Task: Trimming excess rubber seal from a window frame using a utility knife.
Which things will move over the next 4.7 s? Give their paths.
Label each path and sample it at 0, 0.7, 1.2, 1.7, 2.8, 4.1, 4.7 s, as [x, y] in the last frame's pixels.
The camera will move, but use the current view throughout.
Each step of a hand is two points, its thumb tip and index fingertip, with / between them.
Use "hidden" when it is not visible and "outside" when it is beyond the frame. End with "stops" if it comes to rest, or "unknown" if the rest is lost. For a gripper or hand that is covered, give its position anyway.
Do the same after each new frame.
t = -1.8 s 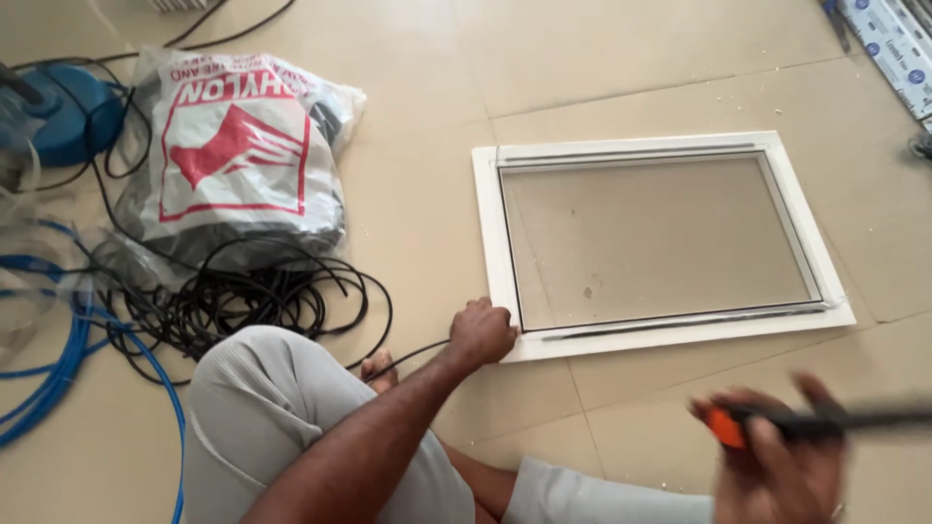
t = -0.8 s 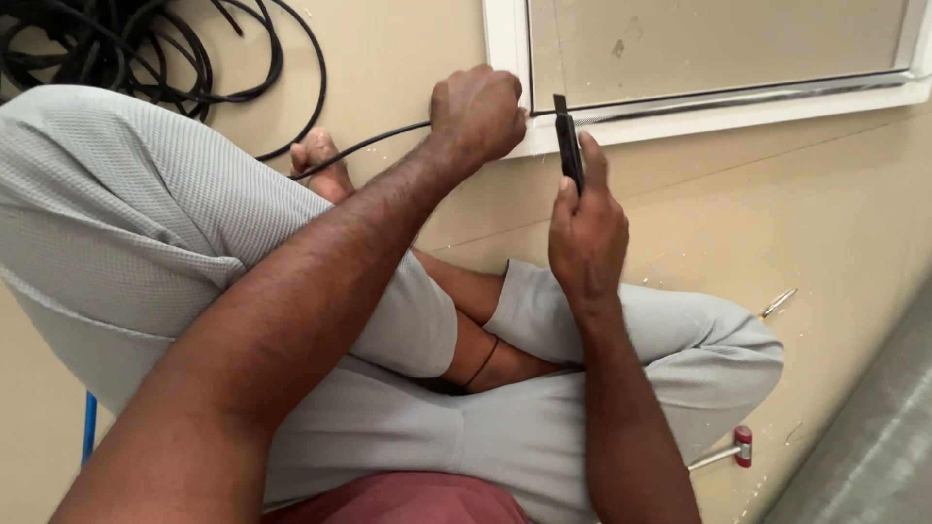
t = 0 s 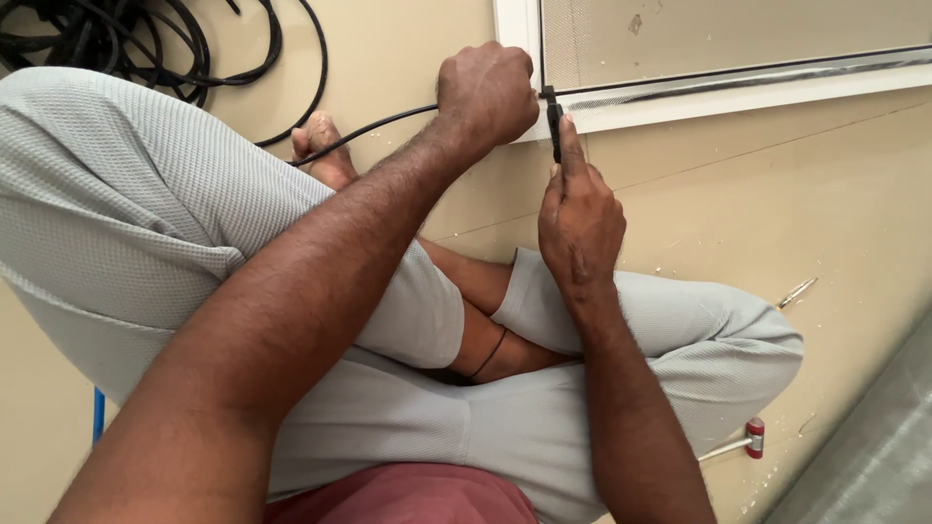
black and orange utility knife: [556, 134] [557, 135] [550, 133] [550, 149] [706, 182] stops
white window frame with mesh: [728, 29] [728, 29] [728, 29] [728, 29] [604, 164] [521, 59] [521, 59]
green and yellow screwdriver: [783, 303] [783, 303] [783, 303] [783, 303] [783, 303] [653, 279] [658, 267]
coil of black rubber seal: [138, 38] [144, 41] [150, 47] [109, 36] [259, 63] hidden hidden
left hand: [523, 95]/[513, 90] [525, 96]/[514, 91] [522, 92]/[514, 86] [520, 100]/[511, 89] [474, 170]/[469, 161] [622, 251]/[595, 240] [614, 224]/[586, 225]
right hand: [557, 171]/[569, 115] [557, 171]/[572, 114] [550, 166]/[566, 112] [560, 197]/[576, 141] [717, 413]/[743, 400] [604, 292]/[604, 256] [602, 262]/[585, 230]

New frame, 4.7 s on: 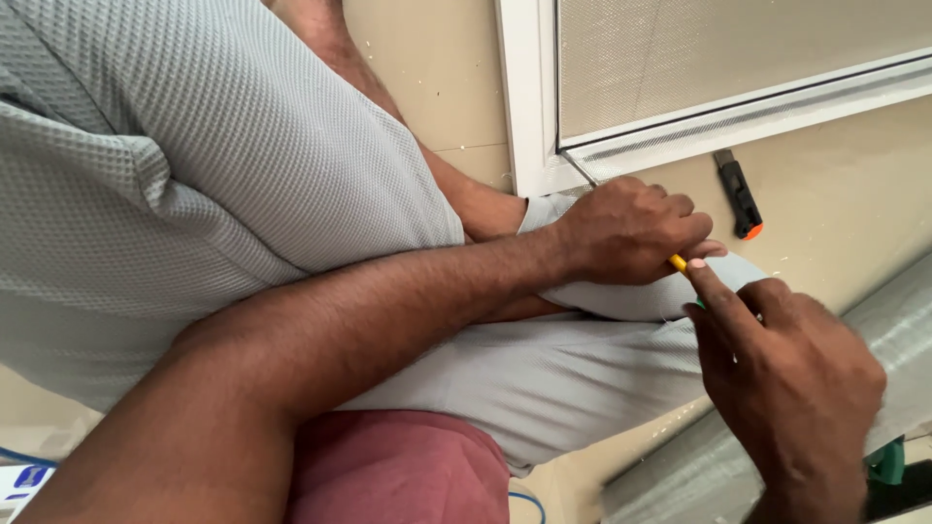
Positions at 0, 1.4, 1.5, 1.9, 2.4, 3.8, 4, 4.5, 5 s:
white window frame with mesh: [721, 44] [721, 44] [721, 44] [721, 44] [721, 44] [721, 44] [721, 44] [721, 44] outside
green and yellow screwdriver: [676, 262] [701, 238] [697, 238] [700, 234] [703, 237] [681, 236] [680, 234] [631, 243] [734, 347]
left hand: [718, 254]/[673, 237] [743, 241]/[707, 229] [743, 242]/[698, 228] [745, 238]/[702, 225] [747, 238]/[710, 220] [720, 251]/[696, 235] [726, 246]/[690, 230] [671, 251]/[679, 232] outside
right hand: [704, 303]/[699, 263] [701, 291]/[710, 254] [700, 287]/[708, 250] [697, 281]/[707, 242] [698, 284]/[708, 249] [697, 300]/[707, 268] [692, 292]/[696, 262] [674, 303]/[688, 265] [723, 367]/[727, 374]

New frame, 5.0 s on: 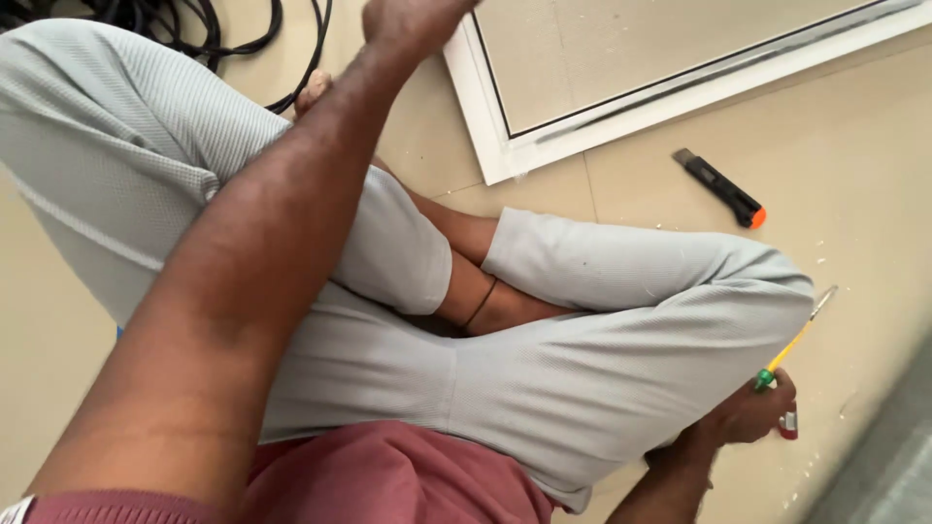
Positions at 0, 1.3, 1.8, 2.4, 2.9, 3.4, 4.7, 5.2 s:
black and orange utility knife: [721, 188] [776, 92] [637, 65] [554, 8] [534, 12] [534, 9] outside outside
white window frame with mesh: [641, 29] outside outside outside stops
green and yellow screwdriver: [789, 346] hidden [755, 251] stops
left hand: outside [465, 14]/[442, 14] outside outside outside outside unknown
right hand: [760, 359]/[778, 370] [767, 98]/[784, 88] [645, 41]/[626, 39] [558, 12]/outside [539, 19]/outside [543, 17]/outside outside outside

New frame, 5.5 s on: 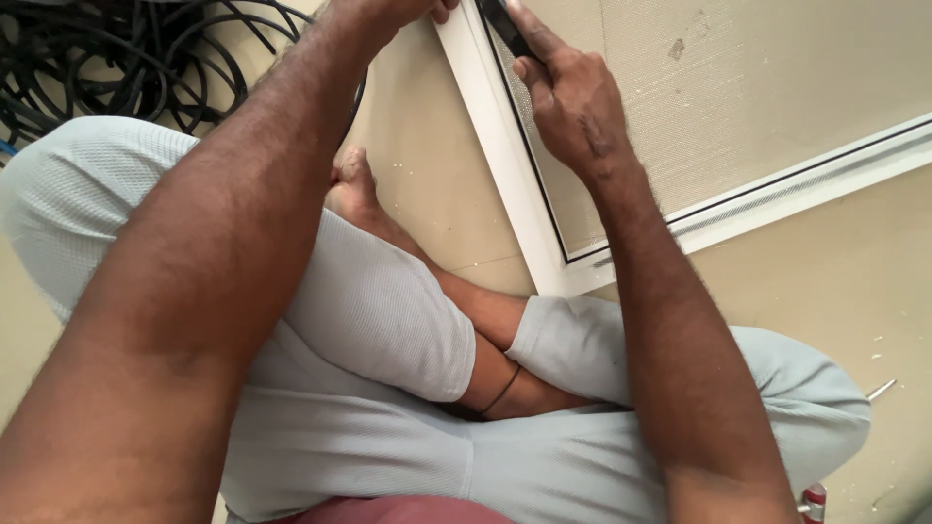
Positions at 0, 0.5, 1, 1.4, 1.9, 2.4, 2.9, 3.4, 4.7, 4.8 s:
black and orange utility knife: [508, 32] [532, 90] [533, 91] [523, 88] [556, 182] [591, 165] [576, 152] [558, 159] [566, 194] [561, 194]
right hand: [520, 60]/outside [538, 124]/[544, 75] [543, 112]/[542, 62] [534, 117]/[530, 63] [569, 205]/[562, 156] [596, 183]/[598, 139] [584, 171]/[582, 130] [573, 182]/[566, 141] [578, 219]/[577, 180] [576, 218]/[572, 179]

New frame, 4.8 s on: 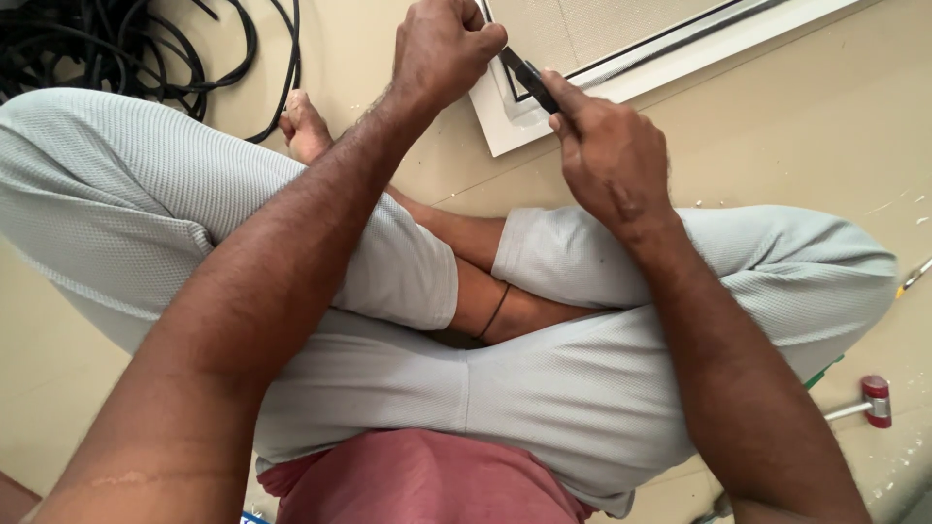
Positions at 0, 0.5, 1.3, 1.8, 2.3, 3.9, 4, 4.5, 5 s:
black and orange utility knife: [536, 89] [546, 127] [586, 88] [631, 49] [630, 52] [523, 102] [527, 105] [531, 110] [533, 116]
left hand: [497, 31]/[477, 52] [486, 20]/[470, 39] [497, 60]/[485, 61] stops
right hand: [555, 114]/[547, 69] [571, 149]/[555, 115] [586, 109]/[601, 79] [644, 57]/[649, 121] [639, 73]/[629, 109] [537, 126]/[525, 87] [537, 127]/[527, 89] [543, 133]/[536, 97] [550, 131]/[541, 98]

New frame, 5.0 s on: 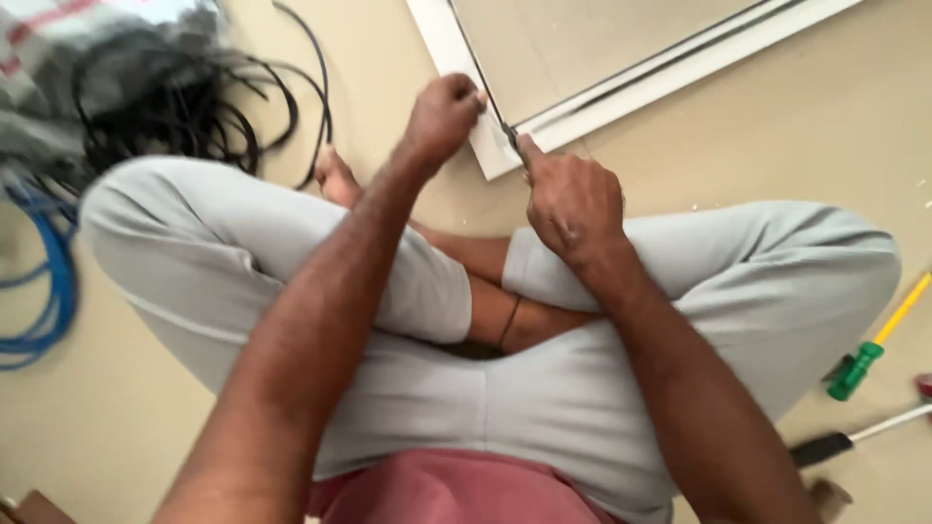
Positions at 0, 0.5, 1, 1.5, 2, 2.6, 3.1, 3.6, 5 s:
black and orange utility knife: [517, 146] [518, 138] [607, 70] [734, 59] outside [778, 88] outside [571, 7] outside
white window frame with mesh: [597, 26] [597, 26] [597, 26] outside [598, 7] outside outside outside outside
left hand: [480, 87]/[476, 96] [478, 80]/[476, 97] [476, 85]/[468, 104] [442, 63]/[439, 58] [546, 194]/[542, 189] [388, 12]/[369, 15] [446, 75]/[440, 76] outside/[418, 15] outside
right hand: [533, 157]/[523, 129] [537, 159]/[523, 130] [602, 101]/[605, 78] [738, 60]/[721, 68] outside [785, 89]/[753, 89] [867, 18]/[858, 5] [580, 31]/[576, 3] outside

